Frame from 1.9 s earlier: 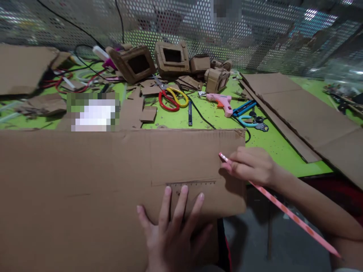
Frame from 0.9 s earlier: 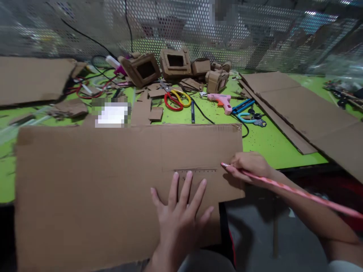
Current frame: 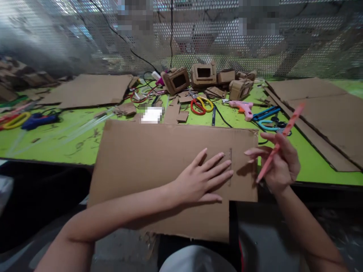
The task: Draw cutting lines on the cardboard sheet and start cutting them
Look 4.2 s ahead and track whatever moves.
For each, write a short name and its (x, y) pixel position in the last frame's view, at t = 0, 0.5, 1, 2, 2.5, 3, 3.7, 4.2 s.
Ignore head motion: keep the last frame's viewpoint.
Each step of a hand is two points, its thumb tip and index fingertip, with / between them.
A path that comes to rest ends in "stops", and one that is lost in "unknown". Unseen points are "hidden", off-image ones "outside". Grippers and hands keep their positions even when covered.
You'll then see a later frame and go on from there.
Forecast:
large notched cardboard sheet: (173, 174) (171, 158) (173, 163) (178, 163) (179, 162) (179, 162) (177, 163) (175, 161)
pink pencil: (280, 144) (286, 160) (295, 165) (284, 160) (285, 162) (286, 163) (285, 175) (282, 167)
clear triangular ruler: (225, 164) (236, 150) (231, 145) stops
left hand: (225, 200)/(233, 172) (230, 173)/(237, 162) (228, 167)/(237, 152) (229, 166)/(236, 149) stops
right hand: (271, 153)/(278, 136) (307, 167)/(278, 159) (252, 142)/(254, 139) (242, 144)/(241, 146) (243, 144)/(241, 146) (242, 145)/(241, 147) (241, 146)/(239, 147) (241, 142)/(240, 142)

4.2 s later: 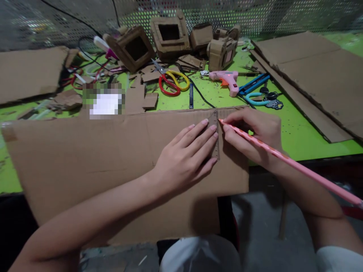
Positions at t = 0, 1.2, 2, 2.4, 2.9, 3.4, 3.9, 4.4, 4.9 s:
large notched cardboard sheet: (135, 170) (129, 169) (126, 170) (124, 171) (122, 174) (124, 183) (132, 170) (144, 173) (183, 156)
pink pencil: (281, 156) (286, 195) (274, 194) (268, 216) (277, 199) (277, 200) (288, 208) (273, 174) (322, 157)
clear triangular ruler: (212, 132) (212, 132) (212, 133) (211, 133) (211, 136) (163, 191) (168, 177) (169, 175) (200, 167)
left hand: (213, 159)/(219, 136) (212, 159)/(221, 138) (213, 159)/(219, 136) (214, 159)/(218, 136) (211, 161)/(219, 139) (169, 199)/(165, 183) (180, 188)/(167, 174) (182, 189)/(166, 169) (208, 190)/(209, 171)
right hand: (225, 127)/(223, 128) (227, 152)/(224, 154) (226, 149)/(222, 150) (227, 170)/(223, 171) (244, 157)/(247, 149) (237, 152)/(239, 146) (253, 156)/(243, 152) (264, 127)/(266, 117) (268, 112)/(298, 115)

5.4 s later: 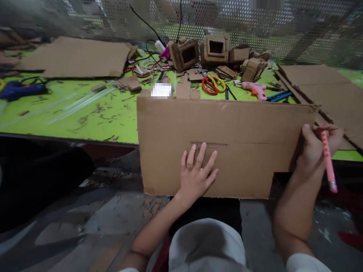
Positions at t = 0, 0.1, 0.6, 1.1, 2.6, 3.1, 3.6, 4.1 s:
large notched cardboard sheet: (220, 145) (219, 145) (219, 146) (216, 147) (216, 149) (215, 150) (213, 152) (213, 155)
pink pencil: (328, 160) (329, 162) (325, 162) (342, 160) (249, 111) (277, 119) (294, 125) (303, 124)
clear triangular ruler: (207, 150) (210, 151) (212, 151) (213, 151) (213, 151) (212, 150) (212, 150) (222, 170)
left hand: (215, 170)/(216, 153) (215, 169)/(218, 154) (218, 169)/(222, 153) (218, 168)/(223, 154) (219, 168)/(224, 153) (219, 169)/(225, 152) (219, 169)/(224, 153) (221, 199)/(229, 175)
right hand: (296, 126)/(318, 131) (297, 127)/(319, 131) (299, 133)/(316, 132) (354, 105)/(329, 104) (205, 136)/(216, 134) (223, 137)/(236, 137) (239, 137)/(251, 138) (264, 115)/(272, 125)

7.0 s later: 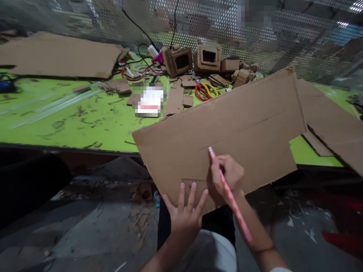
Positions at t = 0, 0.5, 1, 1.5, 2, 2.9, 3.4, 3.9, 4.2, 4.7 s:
large notched cardboard sheet: (220, 144) (222, 144) (216, 147) (215, 148) (206, 147) (202, 145) (199, 142) (195, 142) (195, 144) (195, 148)
pink pencil: (229, 193) (235, 192) (242, 196) (287, 190) (278, 192) (256, 192) (280, 190) (288, 184) (285, 181) (290, 182)
clear triangular ruler: (195, 187) (195, 186) (194, 186) (191, 187) (171, 183) (218, 170) stops
left hand: (201, 206)/(207, 191) (200, 207)/(206, 191) (199, 208)/(206, 192) (196, 207)/(203, 193) (175, 200)/(181, 189) (213, 188)/(229, 176) (216, 186)/(232, 174) (217, 188)/(231, 173) (217, 189)/(231, 174) unknown
right hand: (214, 159)/(212, 166) (221, 159)/(219, 164) (227, 162)/(226, 167) (280, 166)/(275, 156) (265, 163)/(262, 153) (244, 171)/(250, 160) (258, 155)/(264, 153) (272, 143)/(274, 151) (270, 144)/(272, 151) (276, 143)/(277, 150)

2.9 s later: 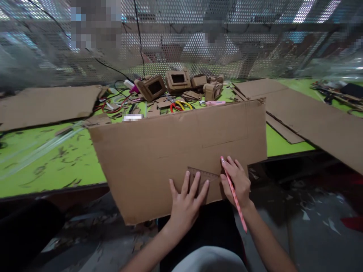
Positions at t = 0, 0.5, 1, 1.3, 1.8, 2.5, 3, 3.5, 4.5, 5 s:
large notched cardboard sheet: (181, 157) (178, 155) (175, 156) (175, 157) (175, 162) (174, 168) (176, 169) (175, 167) stops
pink pencil: (234, 193) (251, 186) (258, 178) (257, 175) (263, 175) (264, 169) (267, 170) (279, 164) (258, 167) (247, 171)
right hand: (223, 174)/(222, 162) (228, 156)/(232, 153) (238, 142)/(242, 150) (238, 143)/(242, 150) (243, 141)/(246, 147) (248, 139)/(250, 145) (250, 139)/(252, 145) (252, 134)/(250, 147) (236, 134)/(235, 147) (230, 136)/(228, 148)

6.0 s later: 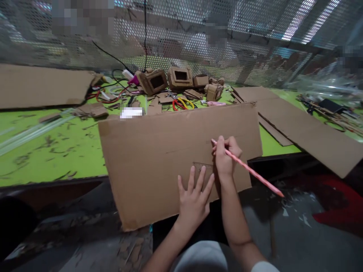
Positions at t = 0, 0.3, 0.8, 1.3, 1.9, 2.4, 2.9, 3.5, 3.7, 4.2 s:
large notched cardboard sheet: (181, 162) (182, 162) (183, 162) (185, 162) (190, 153) (191, 153) (192, 153) (189, 157) (187, 153) (178, 156)
pink pencil: (246, 167) (241, 168) (240, 173) (236, 171) (242, 172) (204, 162) (205, 157) (208, 155) (245, 156) (268, 143)
left hand: (203, 196)/(213, 175) (204, 195)/(213, 176) (204, 196)/(214, 175) (207, 195)/(213, 174) (202, 184)/(212, 173) (208, 187)/(211, 174) (208, 187)/(212, 175) (208, 188)/(210, 176) (205, 184)/(213, 173) (205, 187)/(213, 175)
right hand: (219, 136)/(217, 148) (215, 138)/(213, 151) (219, 139)/(218, 150) (214, 141)/(215, 151) (227, 151)/(228, 145) (196, 121)/(197, 133) (192, 121)/(195, 131) (198, 118)/(201, 129) (230, 119)/(234, 127) (257, 109)/(257, 117)

